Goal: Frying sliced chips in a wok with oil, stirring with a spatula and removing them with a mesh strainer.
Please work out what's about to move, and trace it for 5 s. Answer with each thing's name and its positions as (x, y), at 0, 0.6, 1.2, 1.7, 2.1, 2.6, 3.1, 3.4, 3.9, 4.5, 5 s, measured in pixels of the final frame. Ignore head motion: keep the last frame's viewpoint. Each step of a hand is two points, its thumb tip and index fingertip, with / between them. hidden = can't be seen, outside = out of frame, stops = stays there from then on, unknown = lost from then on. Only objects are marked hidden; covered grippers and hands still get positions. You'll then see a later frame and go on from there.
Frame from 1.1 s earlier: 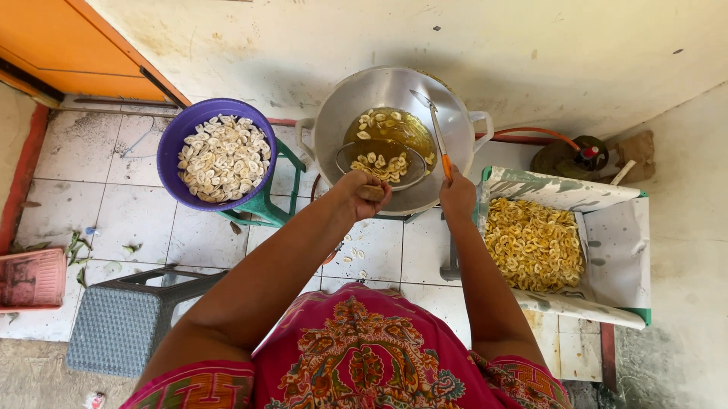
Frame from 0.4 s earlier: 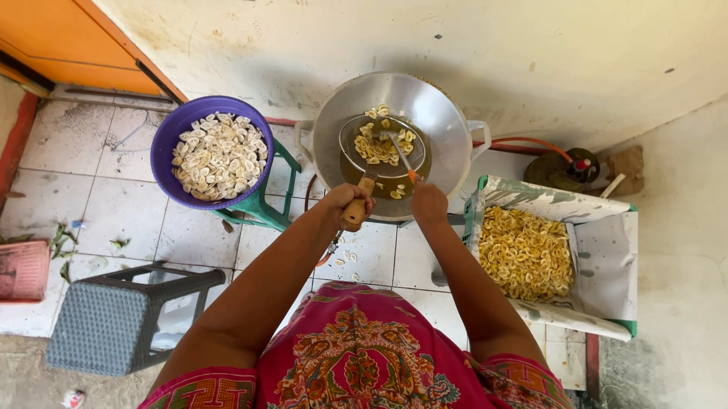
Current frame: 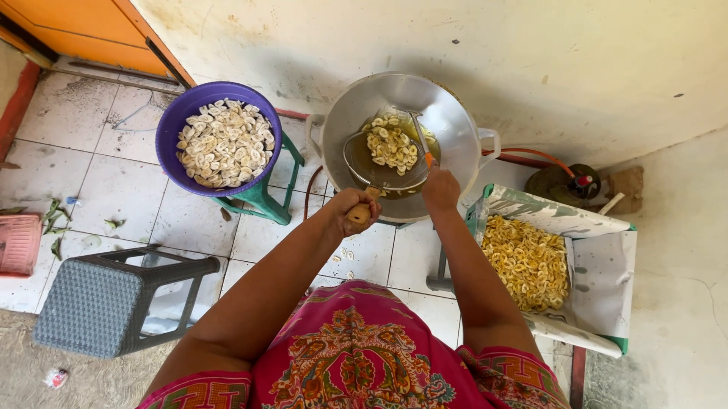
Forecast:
mesh strainer with wooden handle: (383, 166) (385, 165) (386, 159) (381, 165) (381, 157) (387, 162) (385, 163) (378, 140) (346, 126) (333, 128) (328, 140)
metal spatula with orange handle: (422, 140) (415, 162) (422, 151) (425, 149) (408, 142) (419, 150) (424, 171) (467, 174) (415, 206) (385, 210) (398, 187)
batch of golden fried chips: (391, 145) (388, 153) (395, 149) (391, 152) (389, 148) (392, 150) (392, 151) (391, 126) (361, 113) (349, 117) (342, 130)
left hand: (372, 203)/(375, 204) (373, 197)/(373, 198) (369, 194)/(371, 198) (360, 198)/(360, 200) (368, 185)/(369, 189) (363, 196)/(366, 201) (358, 213)/(359, 214) (334, 203)/(335, 198) (303, 191)/(304, 180) (285, 191)/(286, 181) (280, 193)/(281, 194)
right hand: (430, 176)/(434, 164) (433, 194)/(435, 182) (430, 188)/(435, 177) (435, 184)/(439, 172) (420, 176)/(424, 163) (433, 183)/(436, 171) (443, 212)/(445, 197) (480, 225)/(486, 212) (433, 251)/(438, 240) (398, 255)/(402, 239) (404, 228)/(410, 216)

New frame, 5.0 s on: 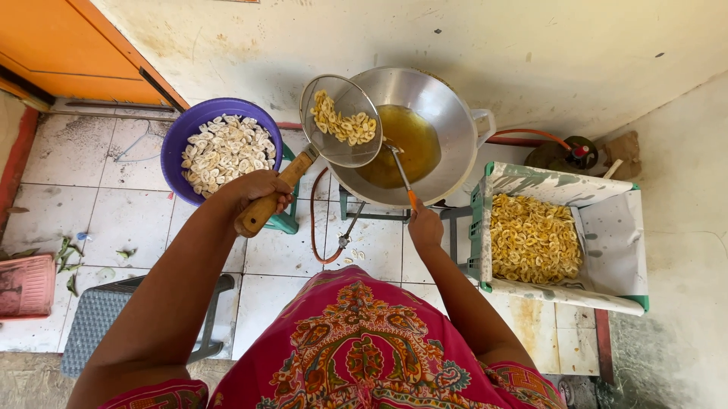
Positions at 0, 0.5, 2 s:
mesh strainer with wooden handle: (331, 134) (353, 155) (400, 141)
metal spatula with orange handle: (403, 174) (436, 157) (437, 136)
batch of golden fried chips: (344, 123) (361, 149) (408, 133)
left hand: (292, 190)/(292, 191) (333, 194)/(330, 195) (377, 168)/(377, 172)
right hand: (414, 212)/(418, 200) (443, 197)/(449, 187) (444, 168)/(448, 159)

